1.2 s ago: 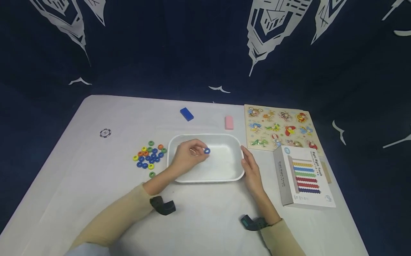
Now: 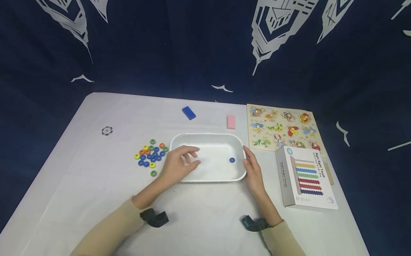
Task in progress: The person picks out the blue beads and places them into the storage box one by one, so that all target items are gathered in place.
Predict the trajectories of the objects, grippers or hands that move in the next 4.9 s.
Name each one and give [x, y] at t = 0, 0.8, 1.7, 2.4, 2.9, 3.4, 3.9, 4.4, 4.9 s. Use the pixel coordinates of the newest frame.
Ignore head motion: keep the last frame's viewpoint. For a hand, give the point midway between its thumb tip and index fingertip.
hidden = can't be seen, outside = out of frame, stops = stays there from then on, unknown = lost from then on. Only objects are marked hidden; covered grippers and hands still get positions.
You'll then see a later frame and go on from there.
blue bead: [141, 163] [141, 163] [203, 148] [226, 157] stops
blue bead: [146, 164] [146, 164] [146, 164] [146, 164] [146, 164] [146, 164] [148, 164] [152, 156] [220, 150]
left hand: [203, 156] [144, 163] [206, 150] [229, 157] [219, 160] [153, 158] [152, 164] [158, 158] [223, 151]

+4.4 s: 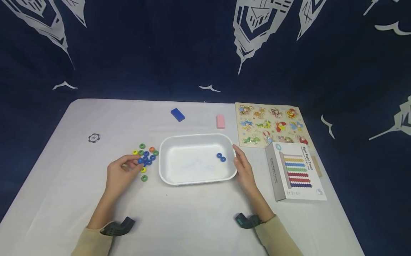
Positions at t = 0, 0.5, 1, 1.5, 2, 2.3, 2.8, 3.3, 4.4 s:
blue bead: [141, 161] [209, 150] [216, 158] stops
blue bead: [132, 163] [132, 163] [132, 163] [132, 163] [132, 163] [132, 162] [145, 151] [209, 149] [213, 152]
left hand: [147, 162] [213, 151] [221, 159] [199, 155] [137, 160] [135, 163] [151, 153] [213, 149] [157, 157]

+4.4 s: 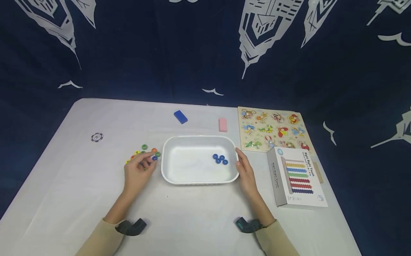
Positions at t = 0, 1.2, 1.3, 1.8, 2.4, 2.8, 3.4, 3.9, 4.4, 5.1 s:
blue bead: hidden [168, 149] [186, 149] [213, 159] stops
blue bead: [146, 165] [146, 165] [146, 165] [146, 165] [146, 165] [146, 165] [148, 165] [151, 150] [208, 147] [213, 153]
left hand: [160, 158] [173, 151] [190, 150] [218, 159] [206, 160] [149, 159] [153, 165] [157, 151] [212, 149] [216, 150]

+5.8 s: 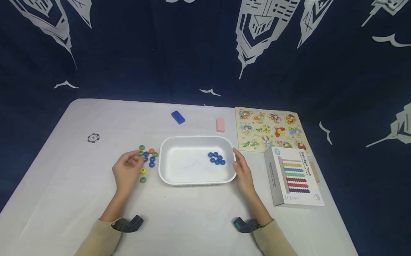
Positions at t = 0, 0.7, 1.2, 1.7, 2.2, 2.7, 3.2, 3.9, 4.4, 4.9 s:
blue bead: [145, 159] [144, 156] [197, 149] [209, 157] stops
blue bead: [152, 164] [152, 164] [152, 164] [152, 164] [152, 164] [152, 164] [151, 164] [197, 147] [206, 154] [207, 153]
left hand: [146, 155] [149, 154] [201, 150] [214, 158] [186, 151] [149, 157] [156, 164] [202, 147] [210, 155] [177, 144]

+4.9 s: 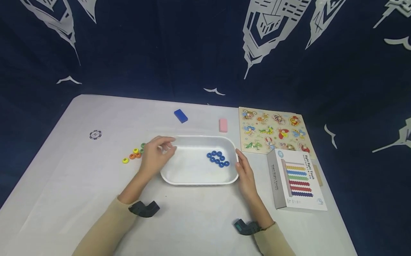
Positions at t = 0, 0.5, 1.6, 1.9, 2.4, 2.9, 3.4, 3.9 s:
blue bead: [148, 152] [148, 152] [192, 146] [206, 156] stops
blue bead: [155, 157] [155, 157] [155, 157] [155, 157] [155, 157] [155, 157] [154, 156] [151, 150]
left hand: [180, 144] [147, 146] [196, 148] [210, 157] [212, 156] [151, 149] [158, 156] [157, 150]

